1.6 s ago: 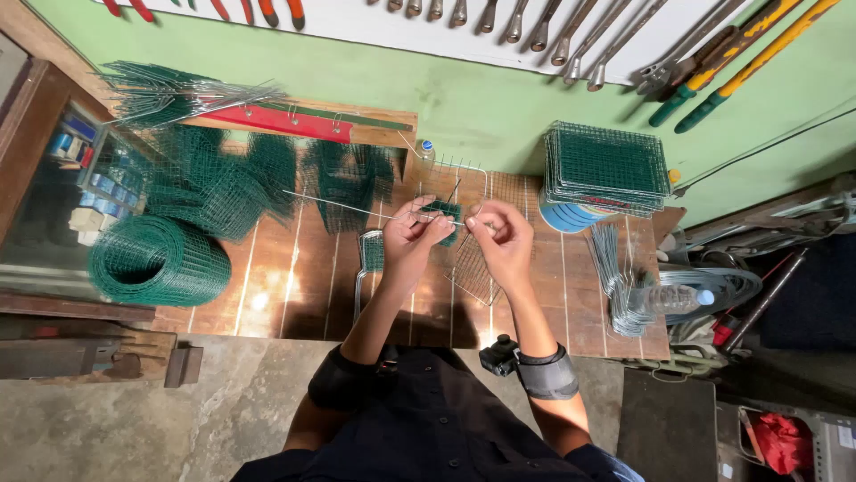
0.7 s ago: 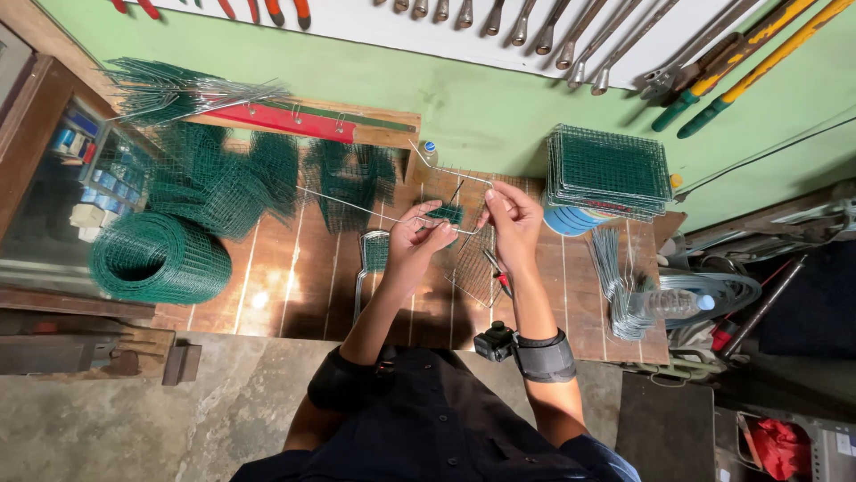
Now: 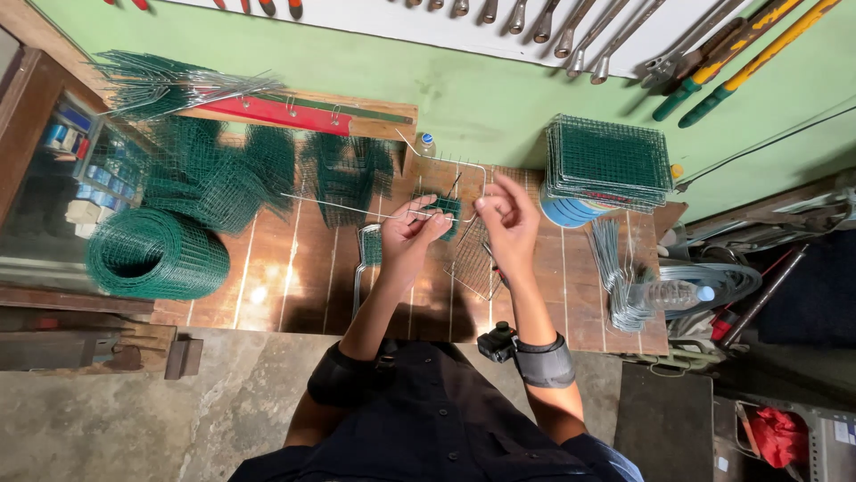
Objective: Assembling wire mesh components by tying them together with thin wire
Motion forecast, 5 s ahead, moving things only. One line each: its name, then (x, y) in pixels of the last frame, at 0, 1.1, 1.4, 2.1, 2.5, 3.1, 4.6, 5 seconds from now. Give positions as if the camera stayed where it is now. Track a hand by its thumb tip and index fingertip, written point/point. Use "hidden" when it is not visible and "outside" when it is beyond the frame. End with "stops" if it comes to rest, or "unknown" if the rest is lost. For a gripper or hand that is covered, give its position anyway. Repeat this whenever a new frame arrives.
red-handled pliers: (494, 266) (494, 266) (494, 266) (494, 266) (494, 266) (494, 266) (523, 244) (526, 237)
left hand: (439, 218)/(434, 197) (436, 216)/(432, 197) (436, 216)/(432, 197) (436, 216)/(430, 198) (436, 215)/(429, 196) (449, 215)/(441, 196) (451, 218)/(436, 203) (463, 211)/(446, 194)
right hand: (485, 202)/(499, 175) (463, 226)/(465, 215) (461, 227)/(466, 213) (467, 231)/(461, 217) (464, 223)/(490, 206) (475, 218)/(501, 216) (511, 264)/(520, 241) (480, 237)/(487, 227)

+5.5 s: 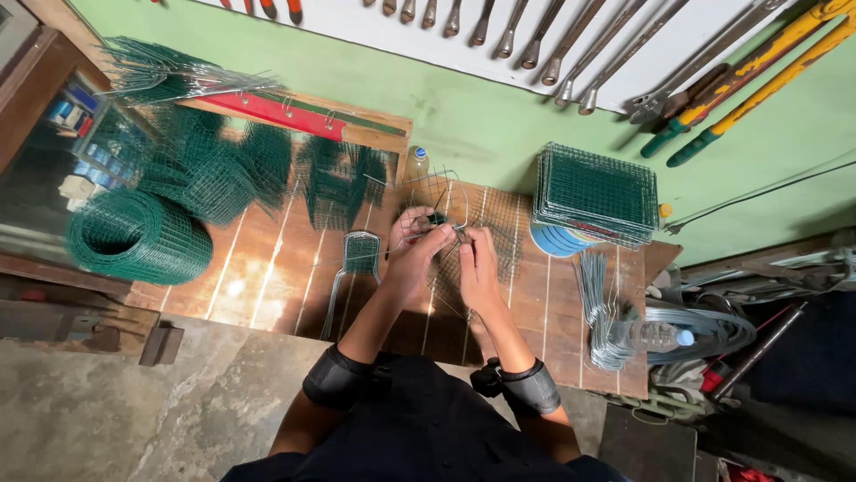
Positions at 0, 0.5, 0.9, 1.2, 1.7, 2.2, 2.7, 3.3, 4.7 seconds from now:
bent wire frame with green mesh square: (423, 206) (434, 212) (439, 214) (445, 218) (435, 204) (432, 202) (421, 203) (423, 222) (421, 207)
red-handled pliers: (467, 242) (471, 239) (482, 233) (488, 235) (484, 240) (475, 263) (474, 265) (466, 252) (465, 245)
left hand: (444, 229)/(432, 208) (441, 230)/(434, 215) (443, 235)/(440, 219) (448, 239)/(448, 222) (445, 226)/(432, 204) (447, 228)/(433, 210) (443, 228)/(430, 212) (448, 232)/(441, 231) (444, 228)/(432, 214)
right hand: (465, 245)/(463, 234) (468, 242)/(470, 226) (470, 242)/(475, 227) (475, 240)/(480, 228) (471, 240)/(477, 231) (456, 267)/(465, 228) (449, 262)/(461, 223) (468, 249)/(451, 246) (462, 244)/(453, 257)

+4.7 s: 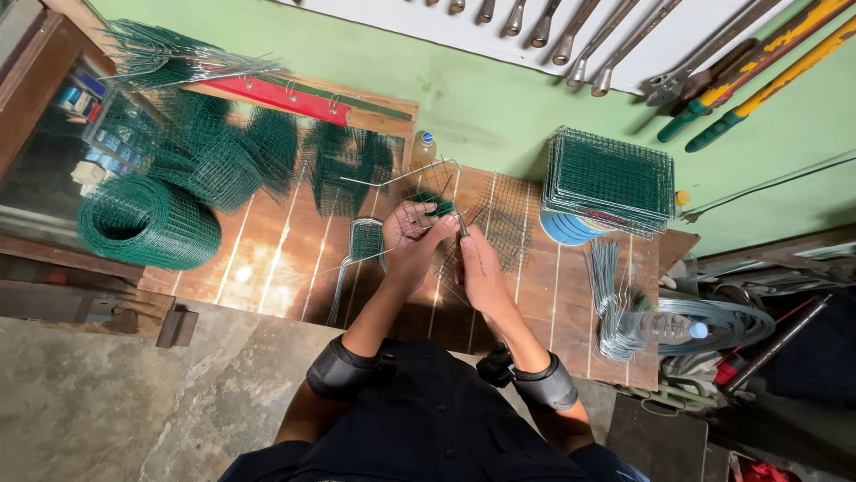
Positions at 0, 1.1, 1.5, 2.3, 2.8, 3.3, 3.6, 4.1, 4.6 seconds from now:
bent wire frame with green mesh square: (423, 198) (421, 196) (423, 199) (422, 209) (420, 214) (417, 215) (418, 215) (445, 194) (451, 190)
red-handled pliers: (463, 241) (486, 275) (419, 296) stops
left hand: (447, 221)/(434, 206) (428, 228)/(421, 208) (426, 232)/(422, 210) (412, 224)/(410, 206) (403, 218)/(403, 199) (401, 214)/(397, 198) (398, 212)/(394, 196) (396, 184)/(386, 152) (412, 213)/(415, 191)
right hand: (465, 237)/(456, 250) (493, 266)/(501, 262) (483, 204)/(483, 185) (466, 206)/(462, 203) (460, 215)/(456, 209) (456, 213)/(449, 208) (455, 213)/(446, 208) (448, 220)/(448, 217) (432, 233)/(453, 191)

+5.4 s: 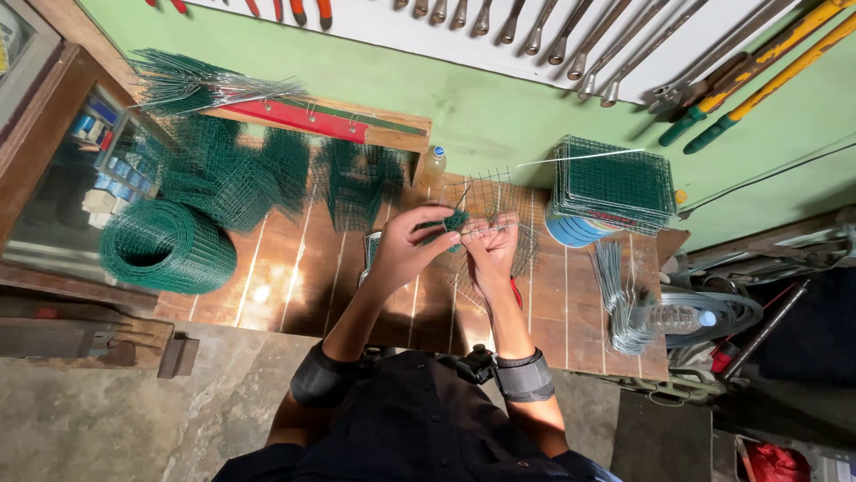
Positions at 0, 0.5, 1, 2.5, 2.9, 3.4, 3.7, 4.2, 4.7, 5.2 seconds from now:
bent wire frame with green mesh square: (490, 202) (492, 210) (483, 212) (474, 202) (468, 209) (453, 191) (446, 181) (449, 184) (450, 192) (443, 187)
red-handled pliers: (514, 289) (514, 289) (514, 289) (514, 289) (514, 289) (514, 289) (491, 280) (506, 279) (454, 242) (447, 237)
left hand: (453, 238)/(452, 213) (454, 246)/(458, 235) (445, 253)/(454, 236) (442, 227)/(441, 220) (440, 229)/(426, 183) (438, 229)/(436, 199) (433, 224)/(432, 194) (435, 226)/(428, 192) (435, 229)/(427, 202) (430, 222)/(425, 197)
right hand: (463, 236)/(494, 221) (463, 241)/(479, 237) (458, 247)/(459, 245) (472, 225)/(473, 219) (468, 235)/(470, 227) (473, 275)/(494, 266) (479, 296)/(496, 277) (497, 285)/(504, 276) (453, 251)/(448, 248) (448, 243)/(448, 243)

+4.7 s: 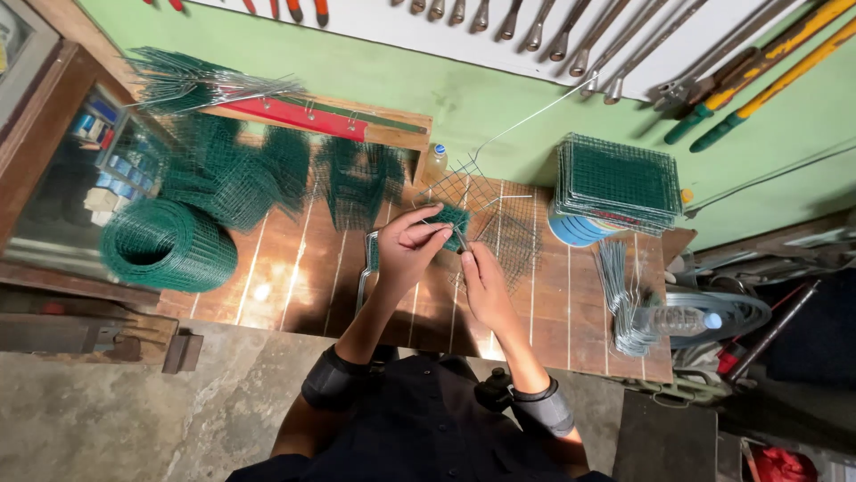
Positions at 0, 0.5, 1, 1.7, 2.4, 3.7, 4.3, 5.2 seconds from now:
bent wire frame with green mesh square: (461, 195) (455, 190) (458, 188) (476, 212) (470, 191) (464, 194) (470, 195) (448, 196)
red-handled pliers: (465, 246) (459, 241) (465, 246) (480, 252) (478, 255) (479, 260) (469, 263) (487, 273)
left hand: (446, 233)/(438, 205) (441, 226)/(436, 201) (445, 228)/(439, 195) (448, 241)/(459, 211) (451, 227)/(443, 205) (451, 242)/(442, 206) (452, 245)/(444, 206) (447, 241)/(436, 210)
right hand: (465, 256)/(460, 253) (459, 248)/(460, 248) (462, 247)/(462, 247) (469, 254)/(475, 239) (467, 253)/(468, 242) (471, 261)/(466, 248) (472, 265)/(456, 266) (486, 275)/(488, 271)

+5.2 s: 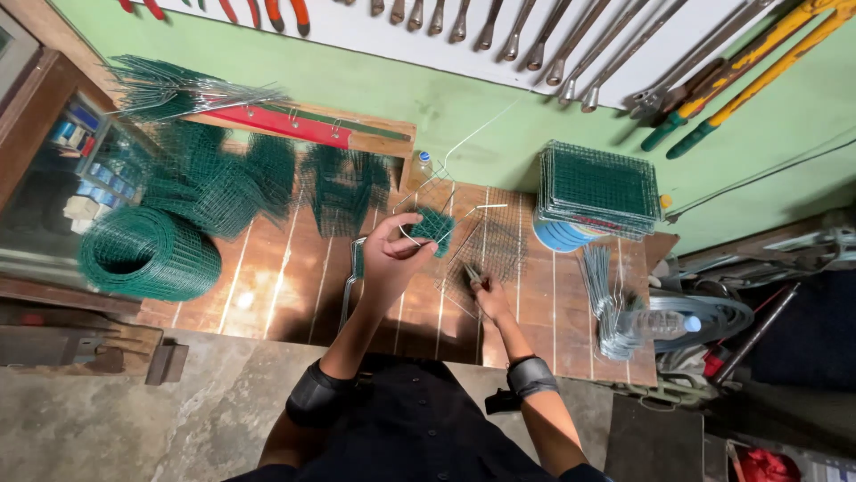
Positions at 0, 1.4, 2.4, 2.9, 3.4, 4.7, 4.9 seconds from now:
bent wire frame with green mesh square: (431, 204) (469, 223) (460, 225) (458, 227) (438, 219) (447, 220) (447, 220)
red-handled pliers: (475, 280) (487, 300) (487, 300) (487, 300) (471, 294) (479, 261) (478, 260)
left hand: (431, 248)/(419, 218) (467, 257)/(464, 220) (457, 254)/(453, 235) (451, 253)/(453, 240) (448, 250)/(444, 226) (462, 248)/(454, 233) (462, 249)/(455, 234)
right hand: (474, 282)/(476, 278) (490, 243)/(488, 231) (484, 248)/(486, 236) (481, 246)/(481, 233) (465, 288)/(475, 277) (482, 264)/(480, 258) (480, 263)/(478, 258)

